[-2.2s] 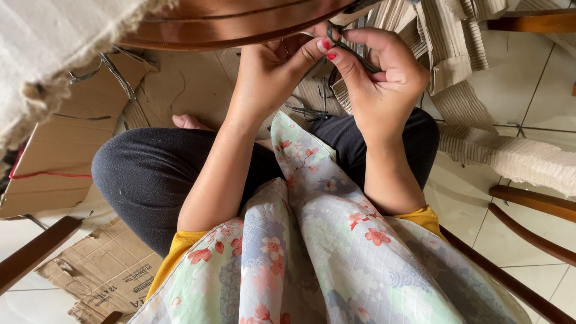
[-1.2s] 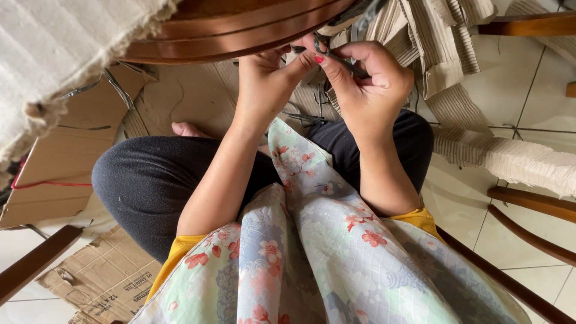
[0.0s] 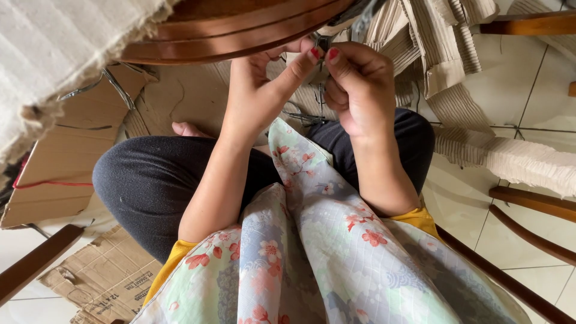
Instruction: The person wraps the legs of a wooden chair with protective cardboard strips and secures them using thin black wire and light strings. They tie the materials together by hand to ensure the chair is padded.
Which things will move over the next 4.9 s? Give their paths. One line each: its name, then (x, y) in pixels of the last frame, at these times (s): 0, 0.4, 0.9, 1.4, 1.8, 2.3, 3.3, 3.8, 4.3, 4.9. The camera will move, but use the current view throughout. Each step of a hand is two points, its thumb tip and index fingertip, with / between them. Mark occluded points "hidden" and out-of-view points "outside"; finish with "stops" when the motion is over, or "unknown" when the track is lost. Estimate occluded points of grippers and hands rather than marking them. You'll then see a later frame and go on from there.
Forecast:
black plastic string: (321, 42) (320, 44) (321, 46) (324, 48) (321, 49) (325, 59) (330, 55) (336, 37) stops
left hand: (312, 54)/(313, 49) (312, 59)/(316, 56) (314, 64)/(317, 63) (316, 63)/(319, 64) (313, 64)/(316, 68) (312, 61)/(320, 46) (305, 32)/(296, 38) (291, 34)/(281, 47) (279, 139)/(279, 118) (280, 117)/(274, 103)
right hand: (330, 56)/(323, 58) (324, 59)/(322, 67) (334, 55)/(326, 75) (329, 65)/(330, 76) (331, 61)/(300, 60) (333, 61)/(325, 68) (348, 75)/(349, 75) (355, 35)/(354, 43) (326, 111)/(327, 106) (300, 97)/(307, 107)

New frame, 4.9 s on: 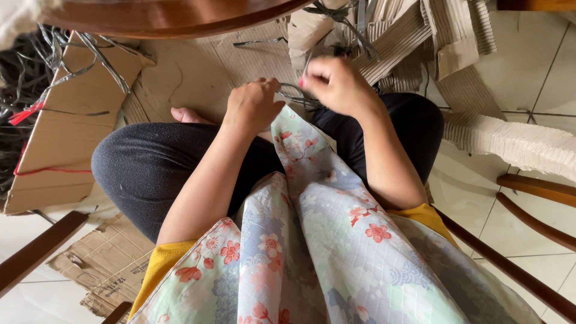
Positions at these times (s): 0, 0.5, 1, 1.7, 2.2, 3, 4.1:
black plastic string: (259, 41) (259, 41) (283, 58) (284, 86) (300, 97) (284, 87) (306, 77)
left hand: (283, 102)/(276, 87) (254, 86)/(242, 66) (265, 86)/(253, 69) (287, 87)/(282, 82) (306, 102)/(298, 102) (271, 127)/(270, 132) (285, 76)/(293, 89)
right hand: (303, 80)/(311, 91) (258, 104)/(259, 95) (265, 84)/(271, 75) (282, 78)/(277, 80) (308, 91)/(303, 91) (291, 34)/(312, 16) (326, 100)/(309, 97)

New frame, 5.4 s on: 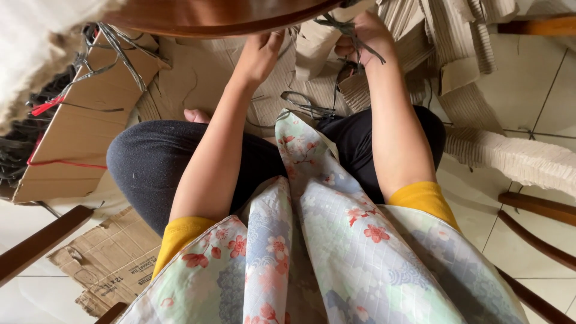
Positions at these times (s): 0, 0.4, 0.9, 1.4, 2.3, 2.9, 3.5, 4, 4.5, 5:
black plastic string: (288, 45) (290, 35) (292, 34) (283, 57) (334, 73) (331, 75) (314, 73) (322, 72) (309, 74) (309, 65)
left hand: (284, 24)/(277, 44) (287, 45)/(289, 25) (267, 42)/(279, 42) (254, 85)/(268, 86) (313, 79)/(336, 69) (317, 74)/(322, 72) (310, 77)/(316, 79) (309, 83)/(316, 82) (291, 55)/(299, 72) (278, 41)/(285, 57)
right hand: (344, 22)/(351, 27) (339, 22)/(349, 30) (336, 27)/(347, 32) (308, 69)/(329, 49) (337, 93)/(333, 85) (343, 77)/(343, 62) (314, 70)/(311, 67) (314, 73)/(316, 77) (326, 88)/(322, 91) (319, 86)/(333, 94)

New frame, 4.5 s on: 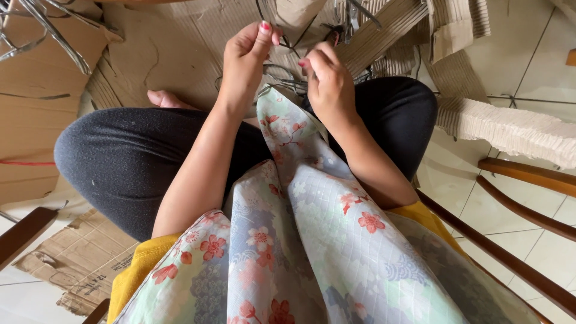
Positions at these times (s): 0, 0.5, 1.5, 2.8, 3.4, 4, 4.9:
black plastic string: (290, 47) (289, 35) (297, 25) (303, 39) (293, 32) stops
left hand: (268, 23)/(278, 45) (250, 5)/(261, 26) (293, 34)/(294, 39) (295, 34)/(300, 36) (301, 39)/(295, 33) (289, 33)/(293, 39) (288, 40)/(285, 35)
right hand: (310, 61)/(306, 66) (302, 60)/(317, 69) (313, 49)/(314, 55) (322, 47)/(319, 54) (295, 37)/(295, 35) (295, 38)/(297, 35) (302, 37)/(313, 21)

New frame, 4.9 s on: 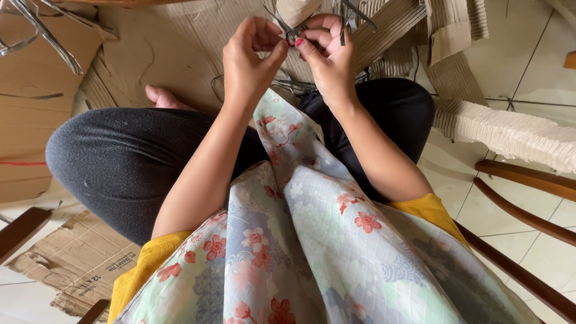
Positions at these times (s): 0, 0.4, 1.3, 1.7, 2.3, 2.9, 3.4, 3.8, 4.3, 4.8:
black plastic string: (292, 34) (295, 34) (291, 32) (280, 41) stops
black plastic string: (290, 82) (290, 82) (290, 82) (273, 77) (262, 84) outside outside outside (303, 220) (290, 47)
left hand: (283, 43)/(280, 38) (286, 46)/(293, 36) (261, 22)/(264, 20) (281, 114)/(289, 104) (280, 124)/(276, 109) (320, 219)/(323, 216) (348, 288)/(338, 282) (329, 239)/(343, 234) (293, 165)/(294, 169) (261, 61)/(274, 63)
right hand: (297, 40)/(309, 24) (300, 38)/(312, 21) (320, 31)/(316, 33) (286, 83)/(290, 81) (278, 69)/(279, 68) (355, 204)/(358, 206) outside (330, 287)/(334, 297) (361, 159)/(359, 166) (343, 60)/(329, 47)

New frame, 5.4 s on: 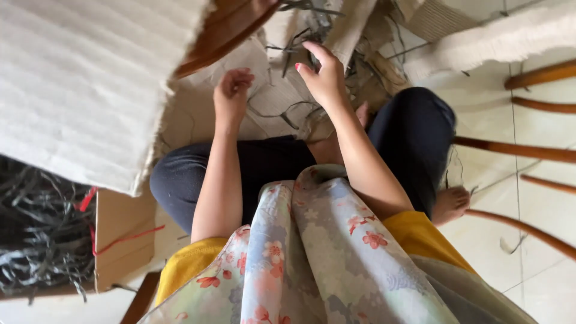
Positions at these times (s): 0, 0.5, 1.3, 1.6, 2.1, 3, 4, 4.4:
black plastic string: (290, 52) (280, 64) (272, 81) (298, 65) (301, 64) (295, 69) (277, 83) (288, 87)
left hand: (240, 87)/(247, 73) (279, 70)/(268, 50) (271, 86)/(266, 75) (249, 87)/(252, 73) (244, 80)/(241, 74) (251, 91)/(257, 90) (266, 90)/(270, 100) (282, 84)/(290, 90)
right hand: (300, 62)/(304, 41) (282, 63)/(283, 35) (276, 82)/(283, 59) (320, 57)/(315, 43) (308, 23)/(308, 27) (295, 57)/(298, 58) (296, 79)/(292, 80) (299, 95)/(293, 97)

